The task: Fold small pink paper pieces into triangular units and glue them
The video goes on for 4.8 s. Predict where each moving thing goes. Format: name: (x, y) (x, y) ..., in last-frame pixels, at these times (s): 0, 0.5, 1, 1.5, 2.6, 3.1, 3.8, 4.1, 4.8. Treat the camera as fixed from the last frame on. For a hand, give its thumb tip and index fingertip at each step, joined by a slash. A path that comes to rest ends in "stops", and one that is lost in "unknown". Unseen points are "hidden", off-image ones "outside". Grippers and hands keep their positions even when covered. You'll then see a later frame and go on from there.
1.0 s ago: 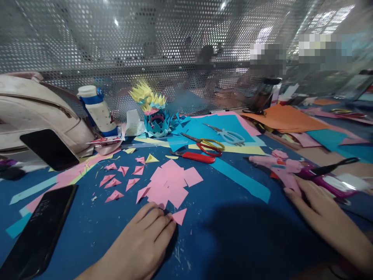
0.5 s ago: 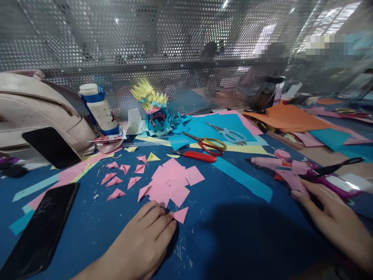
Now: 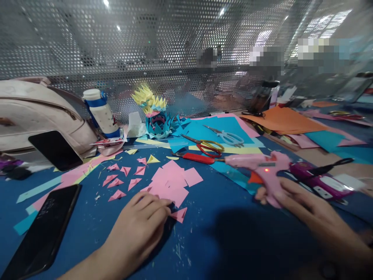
pink hot glue gun: (254, 180) (214, 195) (213, 195) (211, 197) (211, 195) (210, 201) (209, 203) (212, 203) (213, 213)
left hand: (163, 216)/(175, 215) (168, 205)/(163, 206) (164, 204)/(161, 208) (161, 204)/(154, 208) (158, 197)/(160, 202) (153, 192)/(155, 195) (156, 194)/(148, 202) (151, 190)/(141, 209) (147, 195)/(145, 207)

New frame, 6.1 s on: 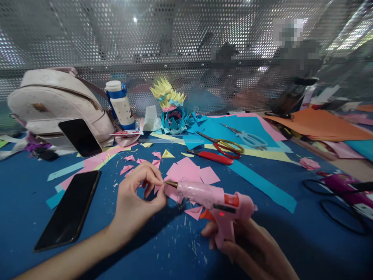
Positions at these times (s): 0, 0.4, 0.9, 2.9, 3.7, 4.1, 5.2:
pink hot glue gun: (219, 203) (217, 200) (214, 199) (268, 182) (286, 175) (295, 172) (291, 169)
left hand: (166, 187)/(160, 190) (164, 188)/(162, 196) (160, 188)/(160, 199) (159, 198)/(161, 204) (144, 207)/(149, 211) (143, 206)/(148, 211) (149, 193)/(150, 200)
right hand: (219, 235)/(209, 224) (224, 234)/(206, 216) (225, 233)/(204, 218) (308, 202)/(301, 184) (297, 185)/(293, 183) (304, 182)/(300, 182) (322, 189)/(319, 182)

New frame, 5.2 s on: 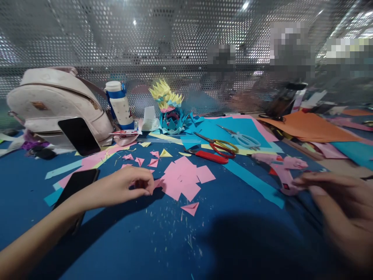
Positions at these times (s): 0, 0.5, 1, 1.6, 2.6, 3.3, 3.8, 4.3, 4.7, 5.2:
folded pink paper triangle: (191, 208) (191, 208) (191, 208) (175, 201) (182, 208) (183, 207) stops
left hand: (148, 190)/(148, 196) (146, 226)/(161, 240) (125, 270)/(150, 273) (176, 199)/(174, 214) (175, 219)/(178, 218) (176, 217)/(182, 208) (174, 221)/(181, 216) (175, 222)/(185, 215) (176, 225)/(185, 218) (174, 222)/(185, 219)
right hand: (306, 184)/(304, 178) (214, 201)/(212, 214) (193, 220)/(189, 209) (173, 203)/(177, 206) (187, 201)/(194, 206) (183, 204)/(187, 204) (192, 214)/(190, 207) (198, 211)/(197, 210) (200, 213)/(198, 211) (192, 206)/(197, 207)

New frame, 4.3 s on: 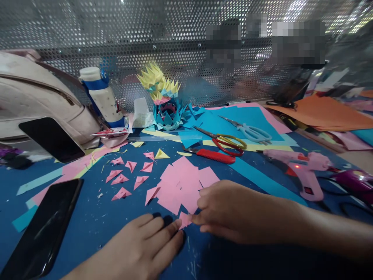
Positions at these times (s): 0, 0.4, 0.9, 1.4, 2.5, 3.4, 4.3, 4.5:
folded pink paper triangle: (185, 220) (187, 221) (184, 220) (183, 221) (177, 235) (177, 227) (182, 235) (179, 239)
left hand: (172, 256)/(185, 235) (173, 265)/(185, 241) (170, 255)/(185, 241) (171, 248)/(183, 232) (179, 237)/(176, 244) (170, 226)/(170, 242) (175, 235)/(174, 255) (173, 233)/(171, 255)
right hand: (201, 230)/(200, 226) (204, 231)/(201, 227) (194, 223)/(200, 224) (184, 222)/(185, 219) (179, 242)/(178, 229) (176, 232)/(174, 230) (175, 237)/(183, 243) (177, 240)/(188, 250)

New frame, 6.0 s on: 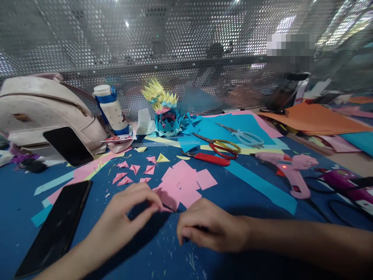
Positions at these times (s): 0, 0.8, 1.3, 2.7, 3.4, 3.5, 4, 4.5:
folded pink paper triangle: (165, 208) (135, 176) hidden (136, 177) stops
folded pink paper triangle: (156, 191) (156, 191) (156, 192) (157, 192) (157, 193) (155, 193) (131, 172) hidden
left hand: (157, 201)/(158, 207) (132, 170)/(136, 168) (153, 193)/(158, 185) (149, 192)/(155, 199) (151, 190)/(156, 195) (149, 189)/(152, 197) (134, 170)/(138, 168) (168, 181)/(172, 175)
right hand: (183, 233)/(182, 248) (181, 234)/(181, 248) (182, 237)/(181, 251) (181, 238)/(182, 251) (181, 238)/(183, 251) (181, 238)/(183, 251) (181, 237)/(182, 251) (181, 241)/(181, 252)

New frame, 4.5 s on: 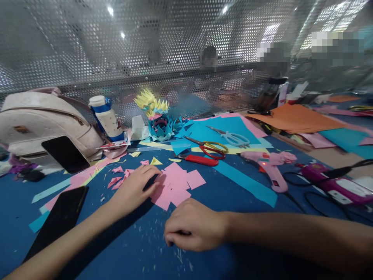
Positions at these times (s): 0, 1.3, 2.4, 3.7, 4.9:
small pink paper square: (163, 198) (167, 220) (170, 224) stops
left hand: (159, 182)/(163, 176) (162, 211)/(159, 216) (160, 216)/(165, 221) (160, 222)/(173, 224) (162, 234)/(177, 230)
right hand: (169, 236)/(170, 247) (173, 216)/(182, 216) (178, 215)/(175, 219) (178, 214)/(172, 222) (182, 219)/(173, 224)

